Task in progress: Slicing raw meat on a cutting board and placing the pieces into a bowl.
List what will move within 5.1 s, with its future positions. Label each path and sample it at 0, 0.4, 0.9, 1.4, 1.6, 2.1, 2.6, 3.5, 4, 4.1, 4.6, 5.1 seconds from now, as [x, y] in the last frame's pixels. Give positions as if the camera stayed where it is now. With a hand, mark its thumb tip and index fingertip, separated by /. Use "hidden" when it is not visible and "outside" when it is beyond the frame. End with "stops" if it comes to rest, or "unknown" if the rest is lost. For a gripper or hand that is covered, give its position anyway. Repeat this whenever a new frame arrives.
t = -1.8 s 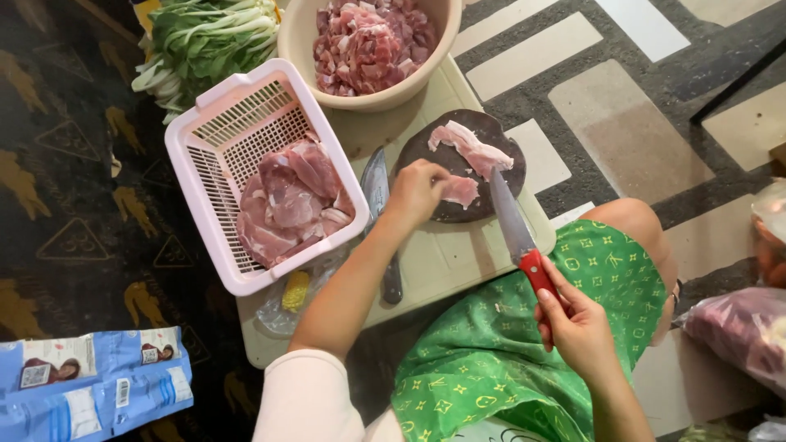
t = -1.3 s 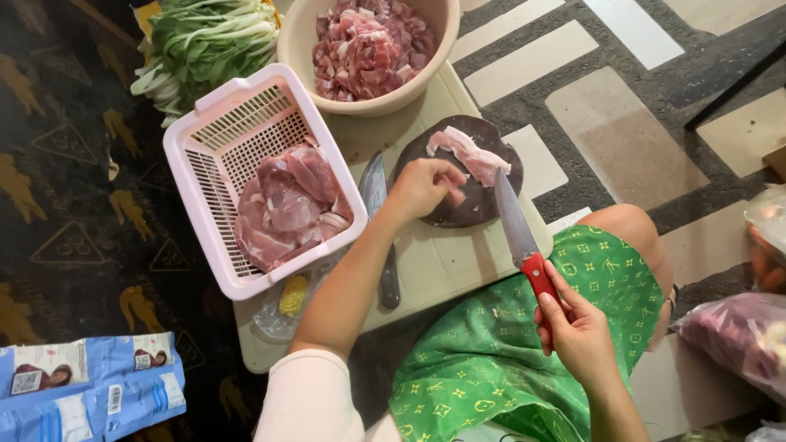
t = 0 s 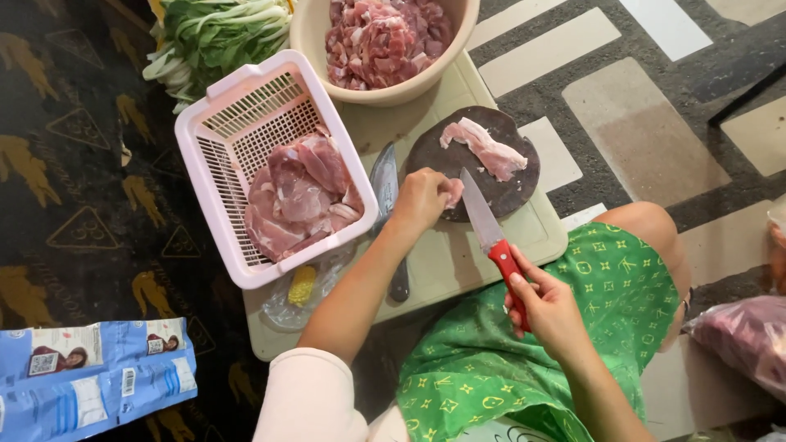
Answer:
red-handled knife: [491, 238] [486, 232] [476, 215] [473, 215] [472, 213] [467, 204] [470, 218] [450, 200] [485, 186] [492, 186] [473, 222] [457, 192]
small piece of pink pork: [453, 190] [453, 193] [451, 191] [448, 194] [449, 191] [450, 194] [449, 195] [445, 192] [454, 185] [451, 186] [446, 185] [440, 182]
left hand: [447, 197]/[449, 191] [455, 200]/[456, 194] [455, 195]/[456, 191] [447, 194]/[447, 189] [448, 195]/[449, 190] [448, 197]/[449, 193] [448, 202]/[449, 198] [446, 195]/[443, 194] [438, 185]/[429, 166] [433, 184]/[426, 169] [436, 189]/[435, 177] [438, 191]/[436, 189]
right hand: [513, 277]/[511, 248] [504, 272]/[505, 245] [492, 255]/[490, 228] [489, 262]/[489, 233] [486, 257]/[486, 228] [478, 246]/[479, 220] [488, 260]/[487, 232] [467, 247]/[466, 219] [496, 243]/[494, 206] [506, 247]/[505, 212] [506, 276]/[484, 242] [486, 237]/[468, 212]

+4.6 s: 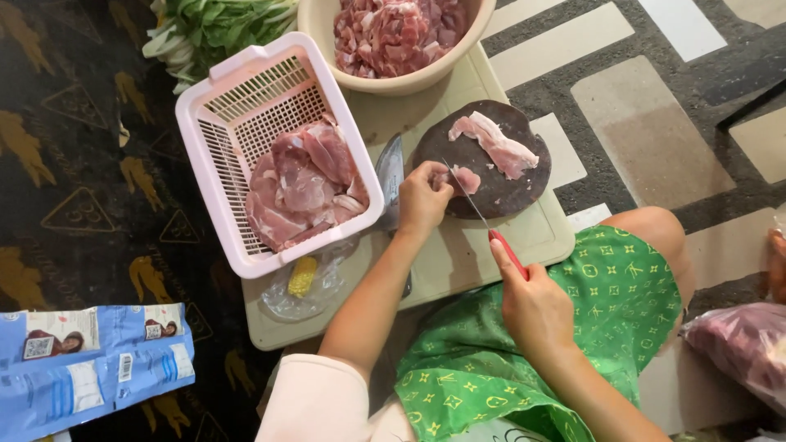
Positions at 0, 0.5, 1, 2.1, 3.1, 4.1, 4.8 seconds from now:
red-handled knife: [483, 221] [467, 189] [501, 227] [520, 231] [548, 215] [488, 214] [487, 164]
small piece of pink pork: [456, 180] [449, 177] [475, 202] [472, 180] hidden hidden hidden
narrow fatty pork strip: [496, 142] [496, 142] [496, 142] [496, 142] [495, 154] [496, 157] [506, 155]
left hand: [444, 185]/[444, 172] [446, 186]/[444, 185] [444, 184]/[447, 183] [458, 172]/[463, 151] [443, 164]/[450, 167] [438, 160]/[441, 156] [469, 161]/[466, 160]
right hand: [514, 278]/[493, 242] [495, 237]/[478, 210] [534, 293]/[517, 248] [547, 299]/[536, 253] [566, 276]/[563, 234] [507, 278]/[499, 240] [501, 222]/[494, 188]

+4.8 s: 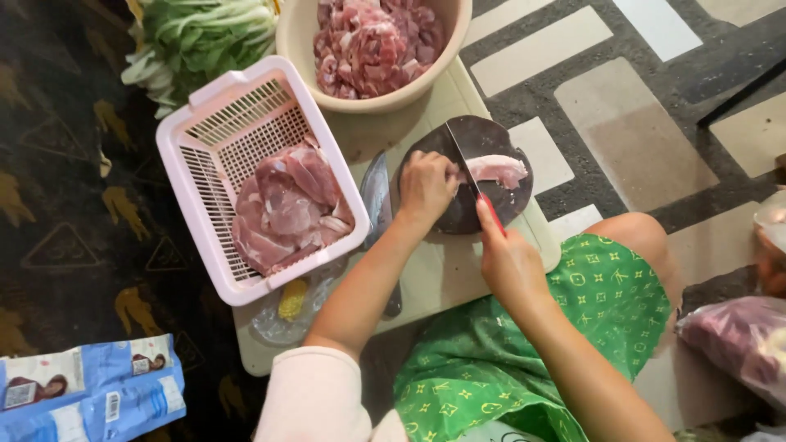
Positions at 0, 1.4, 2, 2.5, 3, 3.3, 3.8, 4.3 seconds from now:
red-handled knife: [470, 180] [527, 223] [500, 187] [513, 177] [589, 217] [596, 218] [592, 217] [573, 215]
narrow fatty pork strip: [490, 169] [498, 169] [499, 171] [461, 166] [505, 186] [481, 183] hidden hidden
left hand: [453, 176]/[451, 175] [484, 170]/[485, 164] [481, 168]/[479, 166] [456, 186]/[432, 167] [511, 202]/[500, 168] [474, 187]/[472, 179] [311, 24]/[307, 39] [297, 166]/[293, 157]
right hand: [488, 237]/[478, 205] [536, 288]/[538, 248] [507, 246]/[503, 212] [511, 243]/[516, 207] [571, 268]/[596, 244] [575, 269]/[603, 246] [571, 266]/[602, 243] [558, 273]/[587, 247]

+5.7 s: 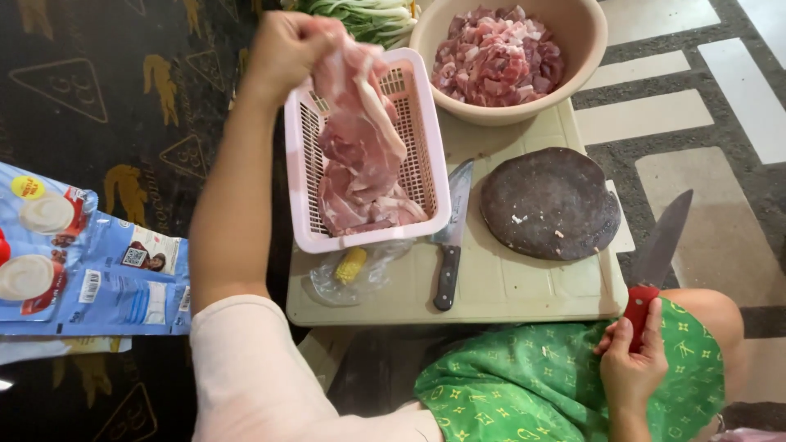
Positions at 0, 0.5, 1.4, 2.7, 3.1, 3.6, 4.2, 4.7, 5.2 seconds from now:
red-handled knife: [650, 270] [647, 266] [651, 266] [642, 270] [647, 266] [595, 248] [585, 241] [583, 256] [596, 280]
long pork slice with white rind: [356, 110] [337, 84] [353, 133] stops
thick pork slab with fat edge: [368, 214] [368, 214] [350, 208] [601, 196] [598, 195] [577, 191] [581, 183] [576, 187] [574, 188]
left hand: [337, 35]/[339, 36] [285, 12]/[277, 23] [343, 201]/[346, 203] [597, 168]/[591, 161] [569, 205]/[564, 173] [525, 184]/[528, 162] [544, 217]/[546, 206] [531, 225]/[531, 220] [531, 230]/[524, 222]
right hand: [624, 322]/[660, 300] [622, 319]/[659, 296] [624, 320]/[660, 299] [629, 320]/[652, 294] [632, 319]/[657, 293] [596, 301]/[606, 267] [608, 305]/[602, 263] [612, 339]/[605, 289] [627, 356]/[617, 303]

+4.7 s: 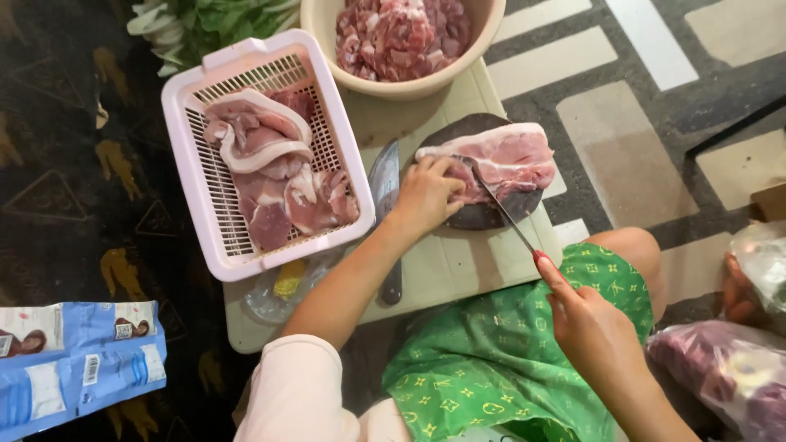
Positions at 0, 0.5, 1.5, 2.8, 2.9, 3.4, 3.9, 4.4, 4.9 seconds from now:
red-handled knife: [516, 228] [531, 250] [504, 209] [514, 259] [512, 257] [535, 248] [515, 220] [491, 204] [481, 192]
thick pork slab with fat edge: [497, 161] [498, 160] [499, 157] [494, 90] [465, 16] [384, 25] stops
short pork cut with fatty tip: hidden hidden hidden [440, 185] [440, 185] [442, 187] [496, 166] stops
left hand: [463, 202]/[462, 198] [464, 208]/[456, 201] [454, 192]/[443, 175] [476, 76]/[476, 61] [419, 9]/outside [454, 165]/[446, 167] [457, 182]/[460, 187] [463, 185]/[465, 181] [466, 184]/[466, 179]
right hand: [554, 304]/[540, 258] [569, 319]/[554, 271] [530, 267]/[521, 229] [525, 321]/[529, 279] [527, 320]/[531, 279] [543, 314]/[555, 275] [531, 280]/[537, 244] [506, 253]/[508, 226] [492, 233]/[494, 207]

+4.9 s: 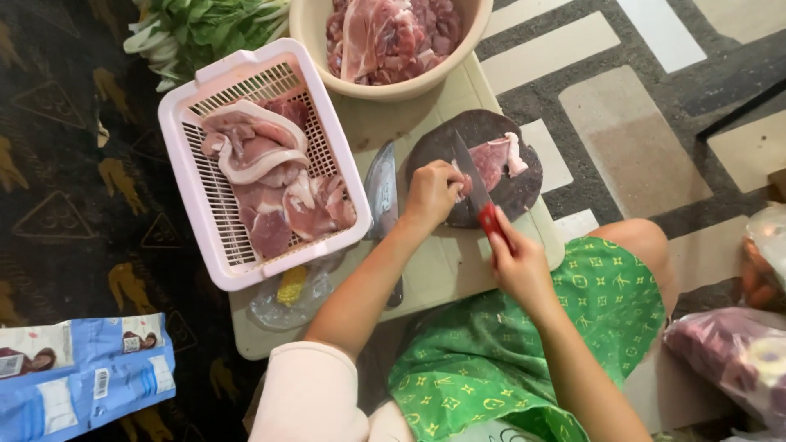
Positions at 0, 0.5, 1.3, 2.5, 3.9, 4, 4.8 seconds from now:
red-handled knife: [479, 194] [468, 195] [499, 195] [489, 239] [487, 178] [487, 182] [521, 221]
left hand: [464, 186]/[464, 182] [456, 195]/[457, 191] [471, 181]/[471, 172] [456, 183]/[457, 176] [473, 188]/[471, 179] [469, 186]/[466, 178] [459, 170]/[463, 165]
right hand: [492, 235]/[493, 209] [483, 239]/[483, 209] [515, 240]/[517, 212] [507, 287]/[508, 256] [503, 230]/[505, 198] [502, 231]/[503, 199] [546, 269]/[545, 238]

